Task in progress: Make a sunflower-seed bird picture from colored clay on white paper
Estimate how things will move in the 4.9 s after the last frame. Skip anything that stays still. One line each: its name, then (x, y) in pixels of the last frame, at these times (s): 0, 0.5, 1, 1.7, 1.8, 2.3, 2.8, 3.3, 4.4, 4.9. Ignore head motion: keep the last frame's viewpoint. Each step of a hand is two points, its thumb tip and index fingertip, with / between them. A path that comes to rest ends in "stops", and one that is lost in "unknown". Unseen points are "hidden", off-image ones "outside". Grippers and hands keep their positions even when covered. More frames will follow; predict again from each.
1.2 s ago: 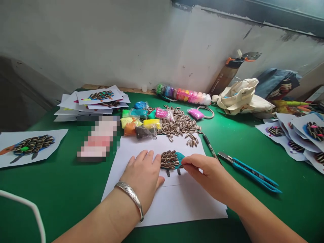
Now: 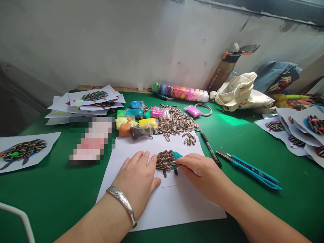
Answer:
right hand: (184, 164)/(176, 168) (183, 165)/(178, 170) (182, 167)/(178, 170) (184, 165)/(183, 172) (184, 166)/(184, 175) (185, 179)/(173, 175) (185, 180)/(173, 175) (186, 173)/(176, 173) (184, 142)/(180, 143) (183, 150)/(177, 153)

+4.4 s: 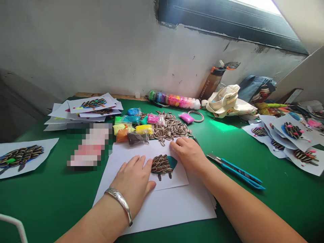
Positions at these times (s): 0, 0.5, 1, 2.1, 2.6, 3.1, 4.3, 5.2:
right hand: (179, 147)/(175, 148) (177, 155)/(172, 157) (176, 154)/(170, 157) (175, 154)/(169, 155) (180, 151)/(174, 152) (182, 142)/(180, 147) (177, 159)/(173, 163) (178, 158)/(177, 162)

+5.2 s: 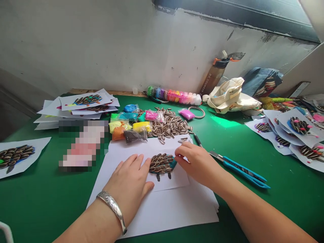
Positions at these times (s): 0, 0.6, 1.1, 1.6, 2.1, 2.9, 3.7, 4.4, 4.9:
striped sunflower seed: hidden hidden hidden hidden (188, 132) (174, 161) (172, 163) stops
right hand: (177, 157)/(176, 161) (181, 151)/(180, 155) (184, 141)/(183, 147) (183, 139)/(182, 142) (190, 135)/(187, 137) (181, 157)/(177, 164) (177, 161)/(177, 167) (178, 159)/(181, 167) (180, 159)/(182, 168)

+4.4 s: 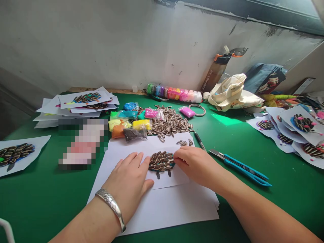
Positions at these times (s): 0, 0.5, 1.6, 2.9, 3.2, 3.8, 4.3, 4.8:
right hand: (178, 157)/(181, 165) (180, 157)/(182, 166) (183, 142)/(180, 147) (182, 161)/(183, 167) (180, 162)/(181, 165) (181, 162)/(186, 167) (181, 161)/(183, 167) (187, 145)/(182, 149)

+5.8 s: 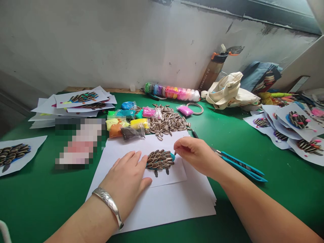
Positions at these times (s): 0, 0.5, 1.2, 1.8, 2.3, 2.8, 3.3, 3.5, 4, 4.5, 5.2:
right hand: (181, 150)/(178, 155) (182, 151)/(176, 156) (179, 153)/(174, 154) (185, 147)/(184, 153) (194, 140)/(192, 145) (187, 142)/(188, 146) (183, 140)/(179, 144) (183, 140)/(182, 144) (185, 139)/(185, 145) (184, 154)/(181, 162) (184, 155)/(179, 162)

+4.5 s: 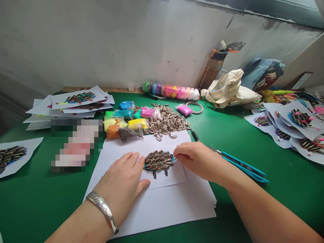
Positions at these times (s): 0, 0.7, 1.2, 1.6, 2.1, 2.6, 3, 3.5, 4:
left hand: (144, 178)/(145, 161) (144, 178)/(145, 161) (144, 178)/(145, 162) (144, 178)/(145, 161) (144, 177)/(145, 161) (144, 176)/(143, 166) (143, 174)/(142, 165) (145, 173)/(142, 164) (118, 128)/(120, 130)
right hand: (183, 155)/(179, 163) (183, 156)/(178, 163) (181, 158)/(177, 160) (179, 157)/(181, 163) (183, 150)/(184, 156) (181, 147)/(181, 153) (180, 146)/(181, 153) stops

